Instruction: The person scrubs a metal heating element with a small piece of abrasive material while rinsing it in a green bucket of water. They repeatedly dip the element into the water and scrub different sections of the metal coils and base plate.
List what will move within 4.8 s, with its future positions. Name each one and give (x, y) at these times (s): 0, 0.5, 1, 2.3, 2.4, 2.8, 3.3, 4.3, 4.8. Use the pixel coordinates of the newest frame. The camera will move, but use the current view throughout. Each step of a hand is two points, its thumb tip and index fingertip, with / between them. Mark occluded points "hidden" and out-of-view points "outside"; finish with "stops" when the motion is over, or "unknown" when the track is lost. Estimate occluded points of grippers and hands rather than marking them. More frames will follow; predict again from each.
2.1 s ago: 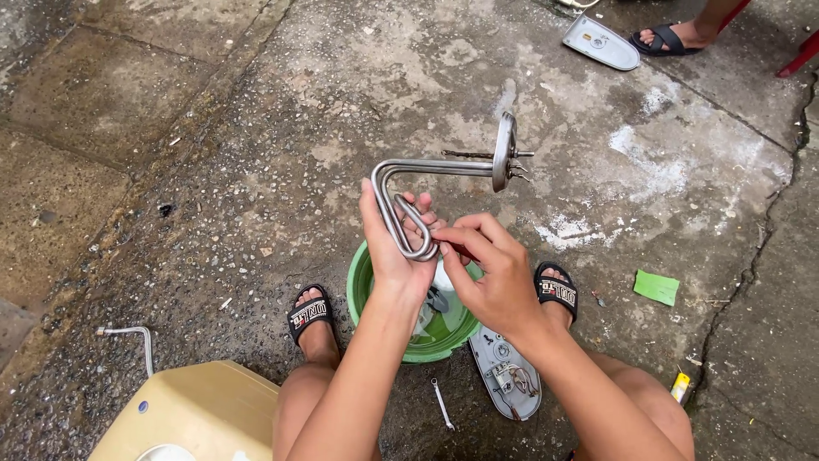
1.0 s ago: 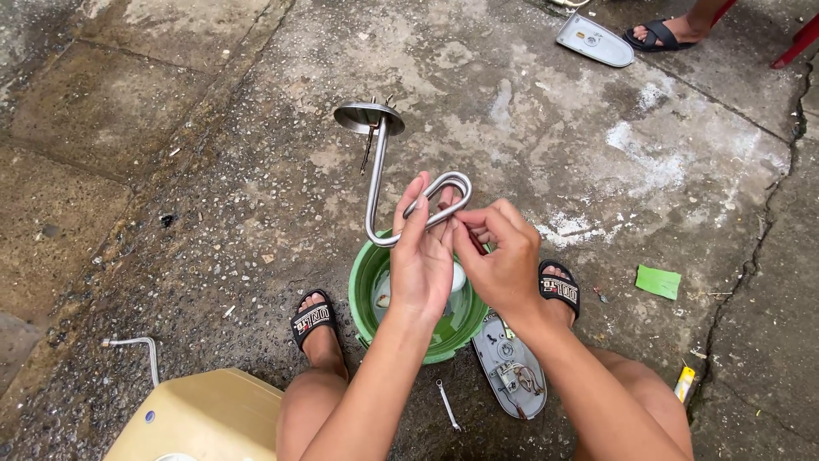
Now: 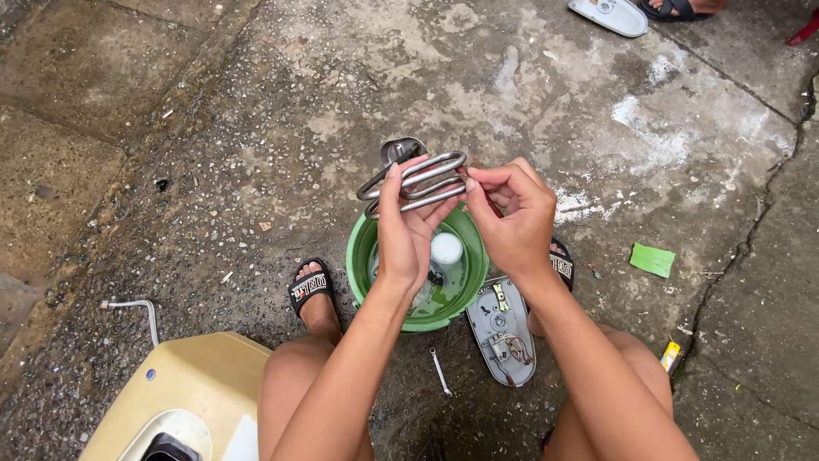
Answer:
metal heating element: (409, 177) (399, 195) (391, 195) (423, 207) (425, 206) (425, 197) (426, 210) (471, 118) (436, 100)
small reddish-brown abrasive piece: (490, 200) hidden hidden (462, 225) (465, 214) (465, 225) (507, 162) (481, 182) (454, 186)
left hand: (390, 168)/(425, 157) (436, 175)/(444, 153) (440, 183)/(454, 151) (439, 224)/(424, 208) (438, 226)/(427, 214) (434, 222)/(426, 203) (383, 170)/(398, 157) (448, 197)/(402, 159) (385, 145)/(414, 135)
right hand: (472, 181)/(469, 169) (452, 208)/(449, 196) (455, 206)/(454, 195) (442, 212)/(435, 202) (448, 203)/(443, 192) (447, 212)/(442, 200) (514, 170)/(507, 154) (465, 195)/(460, 178) (461, 191)/(445, 172)

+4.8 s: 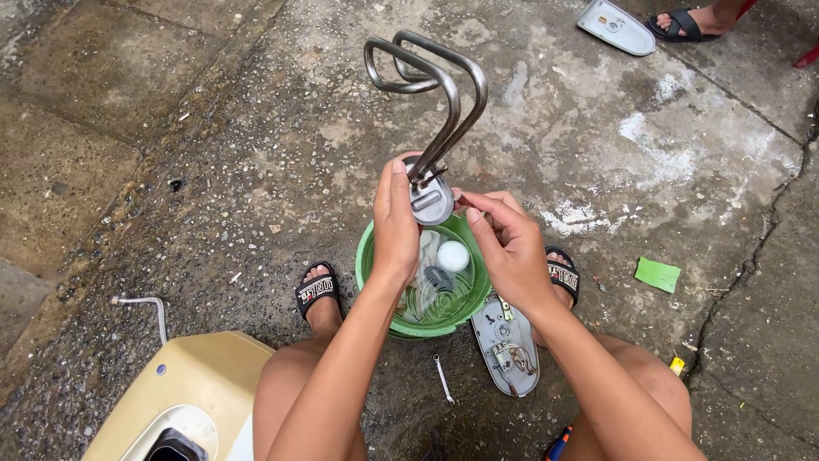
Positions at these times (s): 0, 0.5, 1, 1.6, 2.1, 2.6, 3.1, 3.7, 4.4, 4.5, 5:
metal heating element: (448, 122) (510, 152) (512, 151) (504, 144) (497, 147) (493, 161) (494, 157) (472, 169) (447, 155) (443, 157) (409, 219)
small reddish-brown abrasive piece: (463, 205) (476, 234) (477, 214) (463, 209) (473, 228) (475, 222) hidden hidden (478, 225) (487, 222) (502, 213)
left hand: (397, 164)/(425, 154) (427, 175)/(446, 176) (430, 182)/(454, 184) (424, 179)/(448, 179) (420, 180)/(444, 181) (425, 196)/(449, 195) (431, 177)/(460, 173) (415, 169)/(438, 162) (409, 175)/(438, 156) (414, 180)/(438, 161) (418, 192)/(440, 170)
right hand: (471, 209)/(455, 191) (460, 225)/(456, 213) (462, 207)/(461, 199) (463, 217)/(460, 205) (461, 222)/(455, 212) (462, 216)/(456, 207) (492, 220)/(487, 206) (473, 218)/(470, 222) (467, 219)/(459, 216) (469, 213)/(464, 211) (478, 205)/(474, 196)

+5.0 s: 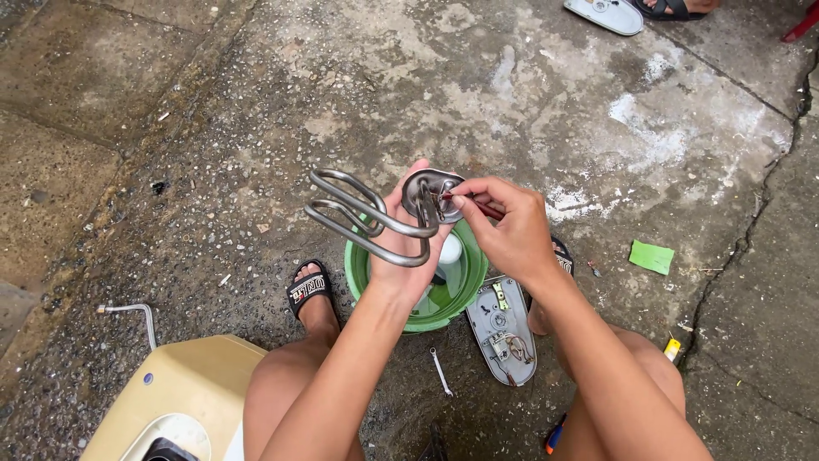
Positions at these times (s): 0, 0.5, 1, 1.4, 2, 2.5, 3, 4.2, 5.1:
metal heating element: (390, 218) (404, 266) (422, 262) (468, 245) (493, 238) (496, 242) (442, 134) (456, 195) (463, 195)
small reddish-brown abrasive piece: (484, 207) (488, 218) (511, 207) hidden hidden hidden (476, 223) (453, 223) (452, 219)
left hand: (397, 190)/(420, 166) (432, 199)/(443, 206) (418, 187)/(451, 199) (391, 166)/(429, 158) (402, 176)/(436, 162) (420, 197)/(433, 210) (372, 173)/(392, 173) (368, 180)/(398, 191) (370, 184)/(396, 195)
right hand: (458, 200)/(454, 192) (471, 227)/(460, 226) (485, 208)/(480, 200) (442, 224)/(444, 228) (452, 230)/(453, 228) (450, 253)/(451, 247) (462, 222)/(455, 208) (429, 212)/(426, 216) (432, 210)/(427, 207)

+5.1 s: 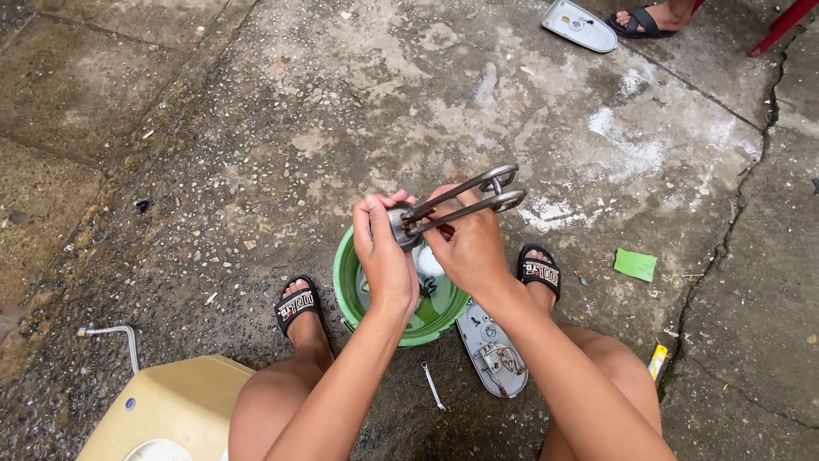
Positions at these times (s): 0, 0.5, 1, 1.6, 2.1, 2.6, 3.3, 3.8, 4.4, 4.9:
metal heating element: (454, 207) (462, 212) (484, 211) (485, 207) (484, 210) (485, 209) (482, 206) (482, 206) (479, 206) (476, 209)
small reddish-brown abrasive piece: (444, 230) (450, 235) (470, 234) (469, 237) (468, 239) (469, 235) (465, 234) (464, 230) (461, 228) (461, 237)
left hand: (364, 197)/(389, 207) (370, 200)/(394, 210) (392, 198)/(414, 209) (389, 194)/(411, 204) (391, 196)/(411, 206) (392, 197)/(414, 207) (384, 196)/(408, 205) (386, 198)/(410, 207) (385, 197)/(407, 208) (382, 195)/(404, 204)
right hand: (424, 222)/(420, 219) (433, 233)/(427, 231) (451, 228)/(449, 224) (452, 237)/(446, 230) (454, 236)/(447, 228) (451, 230)/(451, 224) (446, 228)/(442, 222) (447, 223)/(445, 220) (444, 225)/(444, 221) (442, 232)/(438, 229)

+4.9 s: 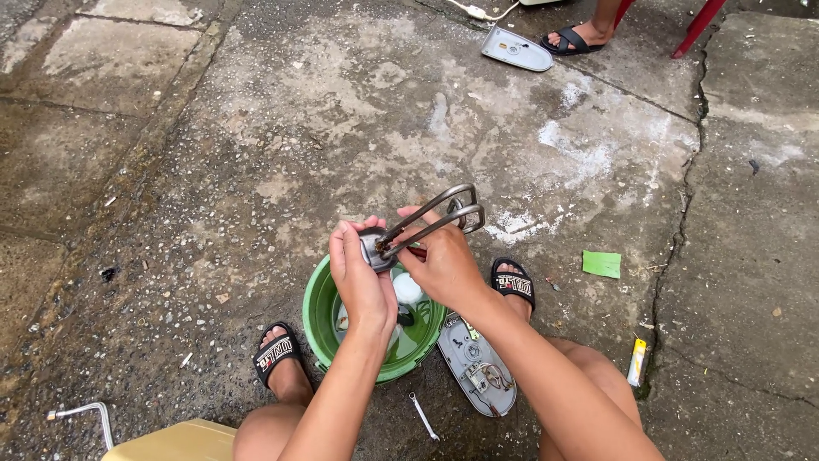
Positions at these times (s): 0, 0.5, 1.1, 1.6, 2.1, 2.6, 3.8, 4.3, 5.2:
metal heating element: (425, 225) (424, 226) (427, 228) (422, 226) (418, 225) (425, 229) (413, 216) (420, 196) (359, 218)
small reddish-brown abrasive piece: (416, 252) (417, 257) (418, 253) (415, 254) (411, 256) (417, 251) (420, 263) (418, 234) (404, 302)
left hand: (337, 223)/(359, 229) (339, 224)/(361, 231) (343, 224)/(365, 231) (339, 223)/(360, 230) (331, 224)/(353, 230) (342, 225)/(363, 232) (329, 218)/(356, 210) (365, 228)/(375, 201) (324, 223)/(322, 192)
right hand: (398, 250)/(394, 248) (401, 254)/(392, 253) (400, 251)/(399, 248) (399, 254)/(392, 249) (392, 255)/(383, 248) (399, 248)/(399, 248) (406, 262)/(399, 257) (423, 237)/(417, 227) (408, 303)/(404, 299)

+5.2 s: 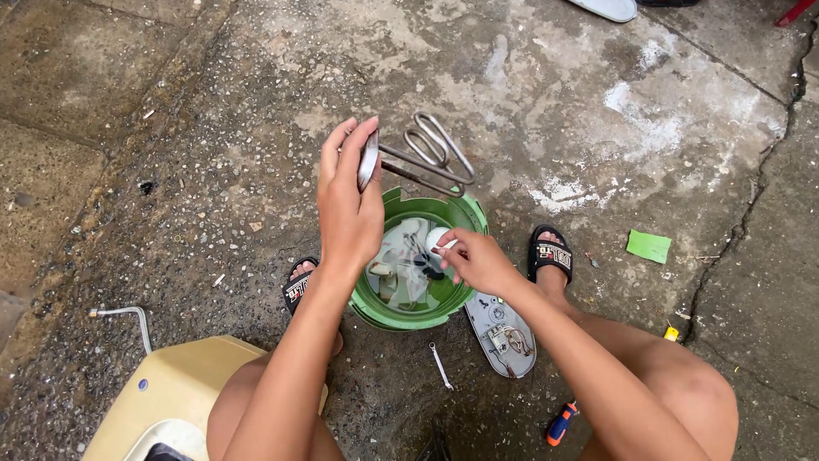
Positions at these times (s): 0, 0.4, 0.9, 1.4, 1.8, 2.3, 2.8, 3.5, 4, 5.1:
metal heating element: (416, 156) (399, 230) (392, 225) (407, 244) (417, 256) (419, 264) (420, 273) (429, 229) (428, 237) (385, 223)
small reddish-brown abrasive piece: (442, 252) (427, 269) (414, 284) hidden hidden hidden hidden (514, 222) (473, 188) hidden
blue and orange screwdriver: (562, 421) (562, 421) (562, 421) (562, 421) (568, 415) (509, 399) (665, 72) (629, 28) stops
left hand: (375, 158)/(376, 119) (376, 223)/(391, 187) (368, 207)/(389, 181) (389, 220)/(407, 201) (393, 235)/(416, 218) (396, 249)/(419, 221) (399, 247)/(424, 231) (397, 204)/(409, 168) (397, 146)/(402, 135) (343, 190)/(368, 167)
right hand: (446, 254)/(441, 249) (435, 264)/(436, 264) (416, 291)/(412, 286) (537, 267)/(528, 252) (557, 402)/(557, 407) (563, 239)/(522, 260) (571, 229)/(572, 223) (506, 225)/(492, 226) (475, 196)/(463, 174) (423, 282)/(423, 273)

